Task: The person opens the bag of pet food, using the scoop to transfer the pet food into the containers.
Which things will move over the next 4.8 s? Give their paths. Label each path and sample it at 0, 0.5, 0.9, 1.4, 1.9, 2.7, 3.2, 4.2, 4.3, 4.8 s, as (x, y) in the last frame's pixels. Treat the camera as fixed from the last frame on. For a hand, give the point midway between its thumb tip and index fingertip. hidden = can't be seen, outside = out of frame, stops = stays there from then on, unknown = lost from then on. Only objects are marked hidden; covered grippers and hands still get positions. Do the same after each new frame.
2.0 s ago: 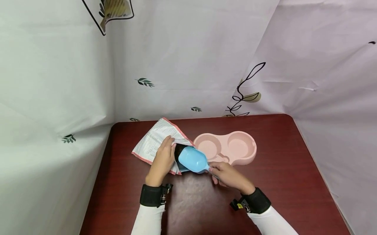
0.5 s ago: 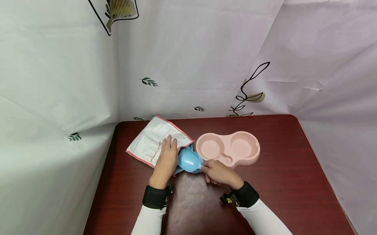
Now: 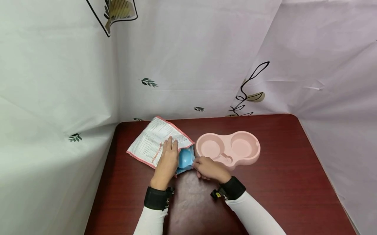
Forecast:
light blue plastic scoop: (187, 159) (184, 162) (184, 162) (184, 163) (185, 163) (184, 158) (185, 157) (200, 163) (204, 162) (222, 156)
left hand: (179, 146) (179, 146) (179, 146) (179, 147) (179, 146) (175, 142) stops
right hand: (195, 171) (186, 166) (184, 165) (185, 165) (186, 166) (190, 167) (194, 167) (213, 174) (218, 174) (236, 167)

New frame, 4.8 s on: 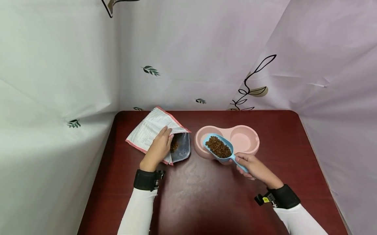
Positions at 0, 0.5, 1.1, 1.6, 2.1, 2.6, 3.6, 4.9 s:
light blue plastic scoop: (222, 149) (227, 147) (227, 146) (223, 142) (222, 139) (225, 134) (190, 155) (179, 149)
right hand: (235, 162) (239, 159) (241, 155) (237, 149) (234, 146) (236, 143) (204, 165) (180, 154)

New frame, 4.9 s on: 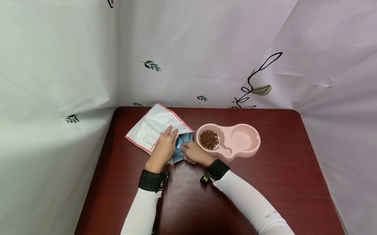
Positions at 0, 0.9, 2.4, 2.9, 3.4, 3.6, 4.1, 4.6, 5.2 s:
light blue plastic scoop: (179, 148) (179, 149) (208, 155) (239, 151) (256, 147) (257, 144) (256, 142) (259, 139) (262, 136)
right hand: (181, 152) (180, 153) (219, 169) (251, 166) (268, 160) (269, 156) (272, 153) (272, 150) (274, 147)

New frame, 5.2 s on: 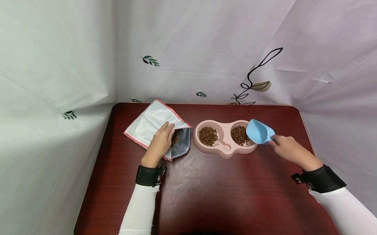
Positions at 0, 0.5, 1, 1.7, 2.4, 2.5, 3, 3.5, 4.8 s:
red and white pet food bag: (157, 128) (157, 128) (157, 128) (157, 129) (157, 129) (157, 128) (157, 129) (157, 130) (168, 139)
light blue plastic scoop: (261, 133) (269, 133) (286, 137) (279, 140) (278, 140) (278, 140) (288, 145) stops
right hand: (273, 143) (275, 144) (279, 143) (275, 145) (272, 148) (272, 149) (283, 148) (263, 146) (190, 131)

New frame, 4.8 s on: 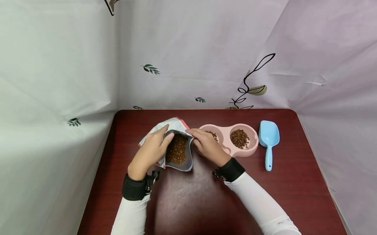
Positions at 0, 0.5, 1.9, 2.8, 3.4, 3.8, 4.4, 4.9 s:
red and white pet food bag: (168, 142) (167, 138) (182, 139) (183, 132) stops
pink double pet bowl: (226, 140) (226, 140) (238, 144) (243, 145) stops
left hand: (172, 130) (161, 146) (165, 134) (163, 119) (165, 119) (167, 119) stops
right hand: (190, 134) (184, 126) (208, 122) (214, 118) (208, 111) (208, 110) (205, 108) (205, 110)

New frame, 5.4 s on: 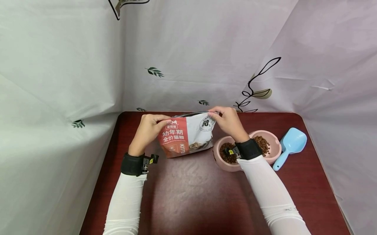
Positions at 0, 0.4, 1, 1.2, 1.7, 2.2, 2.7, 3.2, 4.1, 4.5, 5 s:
left hand: (171, 120) (173, 117) (177, 118) (177, 117) (177, 118) (184, 116) (184, 117) (184, 117) (191, 118) stops
right hand: (209, 113) (208, 111) (204, 112) (205, 113) (205, 113) (206, 113) (199, 114) (199, 114) (194, 117) (195, 118) (201, 118)

